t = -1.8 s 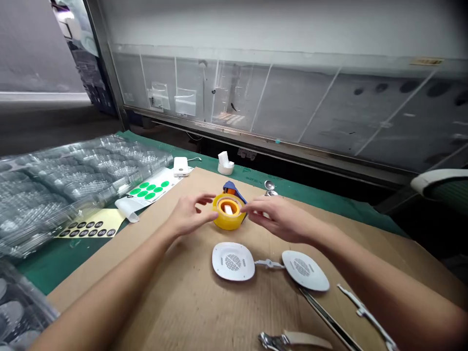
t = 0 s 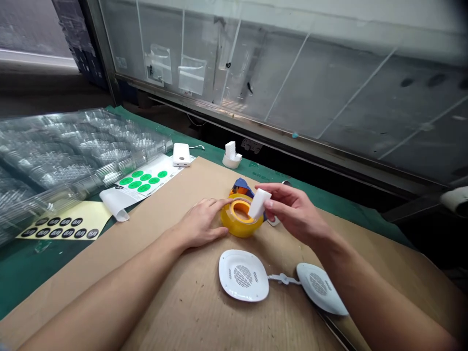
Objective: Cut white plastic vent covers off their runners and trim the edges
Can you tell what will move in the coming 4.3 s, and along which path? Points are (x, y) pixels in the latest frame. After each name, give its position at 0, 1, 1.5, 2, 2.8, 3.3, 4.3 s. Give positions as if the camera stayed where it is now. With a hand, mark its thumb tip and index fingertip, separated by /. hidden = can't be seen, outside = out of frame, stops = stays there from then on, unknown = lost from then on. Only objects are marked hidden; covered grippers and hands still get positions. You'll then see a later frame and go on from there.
small white sponge block: (259, 204) (312, 317) (253, 296) (238, 288) (228, 285) (234, 292) (234, 290)
right hand: (262, 202)/(251, 189) (312, 320)/(299, 291) (262, 302)/(250, 294) (250, 296)/(237, 296) (252, 301)/(230, 297) (251, 314)/(230, 300) (246, 311)/(228, 301)

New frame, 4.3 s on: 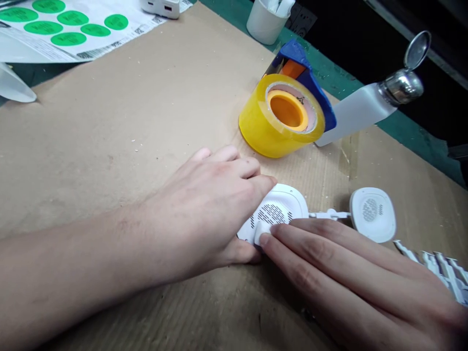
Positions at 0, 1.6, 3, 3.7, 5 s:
left hand: (258, 236)/(263, 201) (262, 248)/(277, 185) (258, 240)/(268, 196) (259, 237)/(269, 196) (256, 242)/(264, 200)

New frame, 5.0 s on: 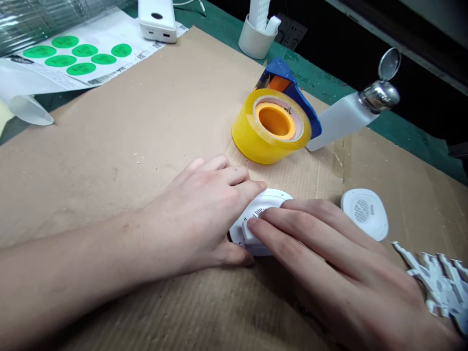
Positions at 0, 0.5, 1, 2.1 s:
white plastic vent cover: (260, 215) (265, 222) (270, 222) outside
white plastic vent cover: (365, 213) (365, 213) (365, 213) (372, 44)
white plastic runner: (323, 214) (323, 214) (323, 214) (357, 182)
small white sponge block: (251, 233) (400, 293) outside outside
left hand: (250, 245)/(257, 204) (254, 260)/(265, 187) (277, 168)/(264, 150) unknown

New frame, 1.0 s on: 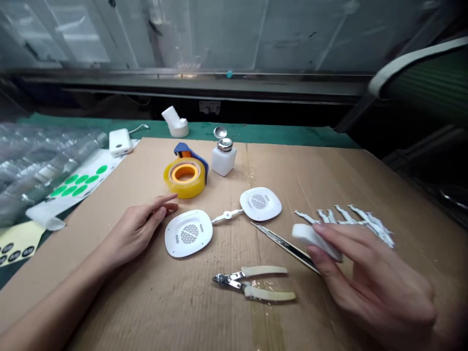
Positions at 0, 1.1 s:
white plastic vent cover: (189, 233) (236, 266)
white plastic vent cover: (260, 203) (171, 161)
white plastic runner: (227, 214) (196, 199)
small white sponge block: (314, 240) (333, 280)
left hand: (169, 206)/(178, 196) (202, 191)/(200, 191)
right hand: (317, 245)/(317, 227) (329, 275)/(326, 256)

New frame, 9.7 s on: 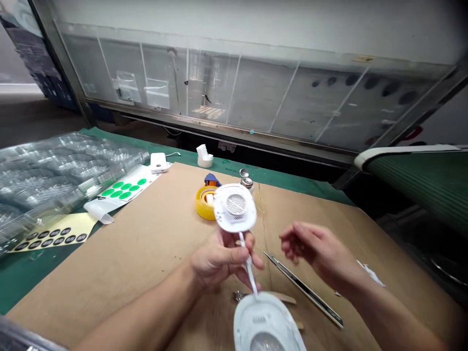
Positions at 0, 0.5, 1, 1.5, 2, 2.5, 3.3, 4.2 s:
white plastic vent cover: (267, 331) (299, 253) (240, 261) (232, 232) (254, 243) (266, 253) (271, 257) (279, 265)
white plastic vent cover: (235, 207) (335, 257) (287, 235) (241, 160) (292, 186) (351, 213) (353, 209) (376, 275)
white plastic runner: (247, 261) (287, 250) (245, 244) (226, 200) (247, 224) (262, 241) (263, 245) (283, 272)
cream-handled cutting pliers: (252, 296) (252, 296) (252, 296) (250, 305) (286, 289) (285, 300) (277, 303) (279, 315)
right hand: (290, 224)/(275, 242) (404, 280)/(378, 273) (390, 252)/(376, 244) (264, 323)/(273, 316) (303, 288)/(290, 304) (302, 314)/(293, 324) (297, 317)/(282, 314) (304, 298)/(288, 342)

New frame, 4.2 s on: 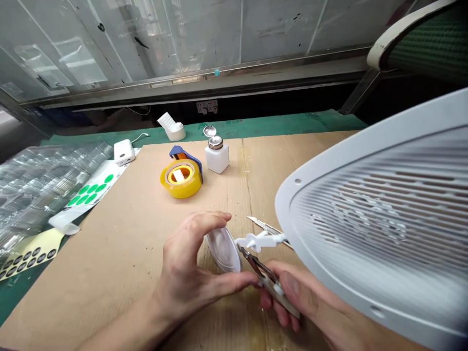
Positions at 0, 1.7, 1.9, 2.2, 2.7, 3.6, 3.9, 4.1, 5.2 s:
white plastic vent cover: (224, 250) (71, 288) (105, 259) stops
white plastic vent cover: (384, 219) (213, 251) (213, 251) (213, 251) (194, 212) (220, 247) (219, 248) (219, 248) (257, 215)
white plastic runner: (259, 241) (172, 280) (172, 280) (172, 280) (222, 170) (274, 250) (272, 250) (273, 253) (298, 213)
cream-handled cutting pliers: (267, 279) hidden outside hidden hidden (256, 286) (257, 285) (258, 286) (319, 290)
left hand: (254, 278)/(227, 222) (102, 293)/(107, 249) (142, 258)/(160, 227) (207, 238)/(241, 253) (210, 225)/(192, 179) (241, 274)/(219, 217) (241, 276)/(220, 218) (241, 278)/(219, 218) (283, 244)/(253, 201)

